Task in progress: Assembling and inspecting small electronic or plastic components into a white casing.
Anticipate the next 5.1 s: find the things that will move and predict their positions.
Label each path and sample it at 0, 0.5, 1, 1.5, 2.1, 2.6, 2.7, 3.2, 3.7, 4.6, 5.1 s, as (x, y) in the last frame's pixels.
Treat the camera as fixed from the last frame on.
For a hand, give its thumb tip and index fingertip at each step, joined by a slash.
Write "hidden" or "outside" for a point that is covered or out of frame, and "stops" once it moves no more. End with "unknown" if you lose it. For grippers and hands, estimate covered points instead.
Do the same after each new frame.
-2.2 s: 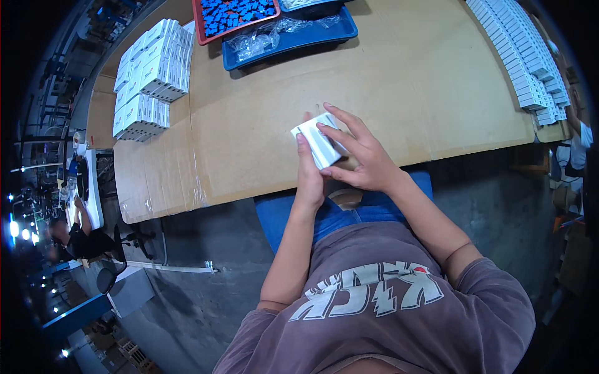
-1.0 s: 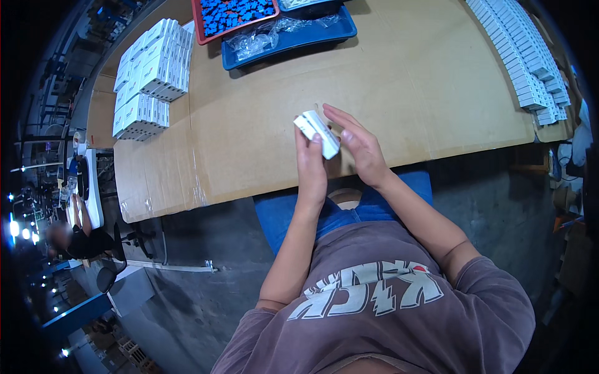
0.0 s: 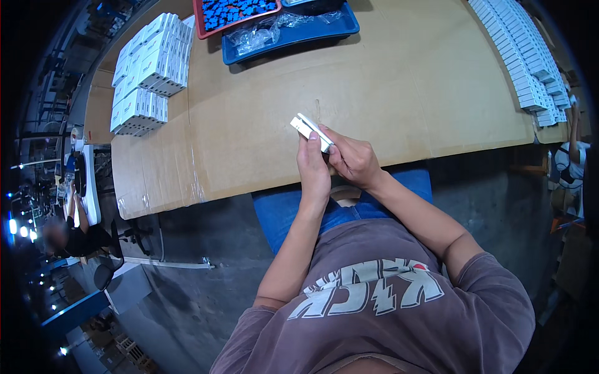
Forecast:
white plastic casing base: (309, 135) (307, 135) (320, 131) (307, 138) (303, 145) (307, 148) (309, 148) (315, 142) (313, 142) (304, 138) (331, 152)
white square casing lid: (316, 130) (314, 130) (328, 129) (316, 137) (312, 143) (317, 147) (319, 147) (324, 142) (320, 139) (314, 135) (341, 145)
left hand: (310, 133)/(325, 133) (307, 134)/(320, 129) (337, 157)/(302, 106) (298, 137)/(296, 112) (294, 140)/(291, 111) (283, 160)/(300, 112) (286, 160)/(302, 112) (321, 159)/(303, 112) (317, 153)/(306, 121) (317, 165)/(292, 114) (307, 132)/(338, 128)
right hand: (331, 146)/(324, 126) (330, 147)/(324, 127) (331, 129)/(322, 121) (319, 156)/(316, 129) (321, 150)/(314, 128) (336, 131)/(312, 143) (336, 131)/(311, 142) (331, 131)/(321, 129) (317, 148)/(317, 132) (331, 132)/(314, 124) (330, 176)/(326, 121)

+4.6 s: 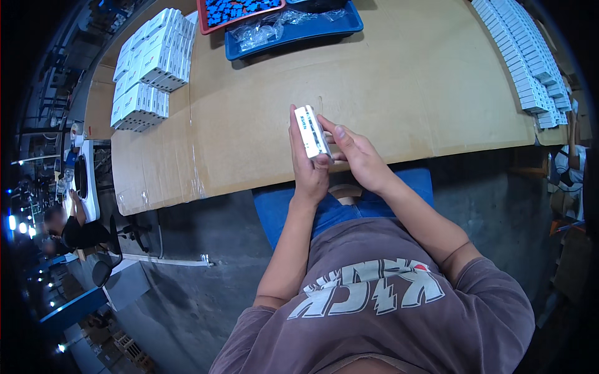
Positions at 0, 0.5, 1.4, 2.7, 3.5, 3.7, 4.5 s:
white plastic casing base: (308, 134) (334, 148) (340, 128) (308, 136) (314, 138) (311, 134) (311, 142)
white square casing lid: (317, 131) (345, 142) (346, 122) (317, 132) (324, 132) (320, 134) (322, 142)
left hand: (321, 161)/(295, 110) (310, 128)/(342, 125) (356, 142)/(320, 108) (306, 133)/(318, 124) (301, 129)/(307, 108) (299, 133)/(305, 109) (297, 144)/(300, 107)
right hand: (335, 128)/(317, 121) (333, 172)/(330, 117) (379, 120)/(339, 109) (334, 150)/(323, 128) (322, 153)/(323, 125) (322, 156)/(324, 126) (339, 132)/(319, 141)

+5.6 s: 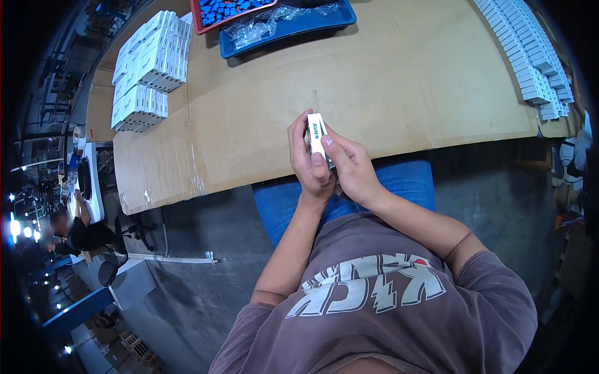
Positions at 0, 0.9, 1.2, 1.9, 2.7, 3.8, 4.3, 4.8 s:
white square casing lid: (324, 134) (335, 138) (335, 144) (332, 132) (323, 134) (330, 143) (327, 144) (321, 125)
left hand: (315, 156)/(307, 114) (298, 124)/(332, 116) (299, 127)/(332, 118) (307, 123)/(325, 111) (321, 144)/(308, 115) (300, 128)/(327, 120) (298, 127)/(326, 121) (300, 121)/(319, 112)
right hand: (324, 140)/(316, 123) (332, 171)/(325, 115) (329, 176)/(323, 123) (342, 148)/(337, 109) (325, 139)/(314, 127) (324, 169)/(314, 125) (323, 167)/(311, 127) (345, 135)/(328, 107)

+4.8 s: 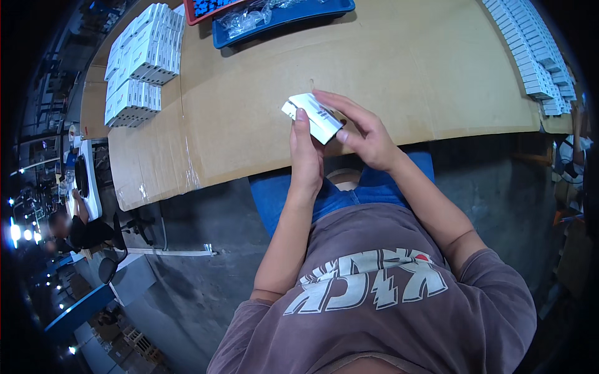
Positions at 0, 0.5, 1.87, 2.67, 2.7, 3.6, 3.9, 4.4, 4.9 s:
white plastic casing base: (306, 121) (299, 123) (309, 122) (299, 128) (299, 128) (307, 127) (311, 129) (305, 131) (308, 135)
white square casing lid: (316, 115) (308, 120) (318, 118) (309, 122) (310, 122) (317, 128) (318, 123) (316, 132) (316, 128)
left hand: (295, 111)/(315, 102) (294, 117)/(314, 116) (320, 133)/(279, 93) (291, 129)/(293, 100) (290, 128)/(292, 99) (312, 143)/(296, 98) (327, 142)/(296, 100) (307, 147)/(292, 104) (277, 122)/(311, 104)
right hand: (342, 125)/(324, 96) (326, 135)/(316, 113) (315, 122)/(311, 106) (315, 142)/(311, 108) (315, 142)/(311, 107) (328, 113)/(313, 121) (310, 127)/(306, 113) (318, 128)/(301, 119) (324, 164)/(312, 109)

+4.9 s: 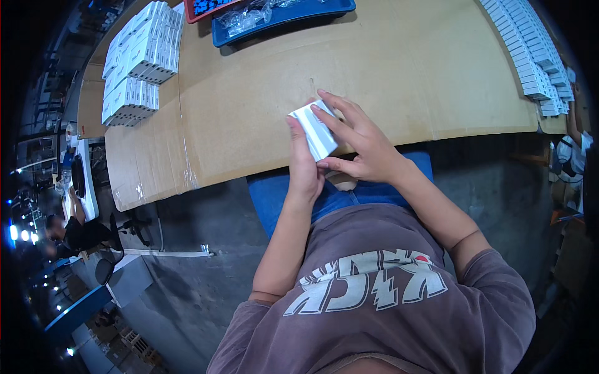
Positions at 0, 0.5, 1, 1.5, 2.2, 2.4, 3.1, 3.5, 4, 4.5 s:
white plastic casing base: (310, 134) (325, 133) (279, 124) (281, 94) stops
white square casing lid: (317, 127) (357, 92) (344, 117) (326, 83) stops
small clear plastic bag: hidden hidden hidden hidden hidden hidden (316, 94) (310, 106) stops
left hand: (279, 121)/(312, 104) (296, 119)/(332, 109) (270, 129)/(257, 111) (306, 124)/(302, 103) (302, 122)/(295, 107) (295, 123)/(290, 108) (300, 87)/(304, 89) (289, 94)/(285, 93) (312, 101)/(271, 74) (324, 120)/(307, 92)
right hand: (324, 163)/(313, 108) (365, 108)/(344, 67) (353, 143)/(354, 123) (333, 110)/(331, 93) (320, 3)/outside outside (332, 86)/(328, 84) (327, 96)/(322, 92) (327, 102)/(319, 100) (326, 105)/(318, 105)

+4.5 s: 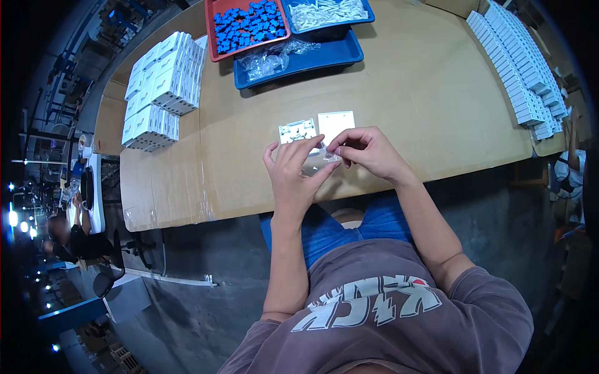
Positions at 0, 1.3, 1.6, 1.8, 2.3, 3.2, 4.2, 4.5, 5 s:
small clear plastic bag: (321, 157) (327, 174) (328, 174) (329, 173) (328, 169) (324, 165) (324, 166) (327, 164) (327, 160)
small white plastic sleeve: hidden hidden hidden hidden hidden (342, 18) outside (334, 40) (333, 144)
left hand: (335, 166)/(320, 140) (319, 157)/(340, 166) (321, 152)/(340, 160) (325, 154)/(345, 163) (322, 153)/(339, 160) (310, 151)/(335, 153) (310, 153)/(334, 154) (308, 151)/(337, 151) (311, 147)/(337, 149)
right hand: (336, 152)/(330, 152) (341, 167)/(339, 165) (339, 176)/(339, 173) (340, 174)/(340, 171) (341, 172)/(343, 169) (340, 19)/(342, 22) outside (340, 39)/(336, 37) (338, 146)/(336, 140)

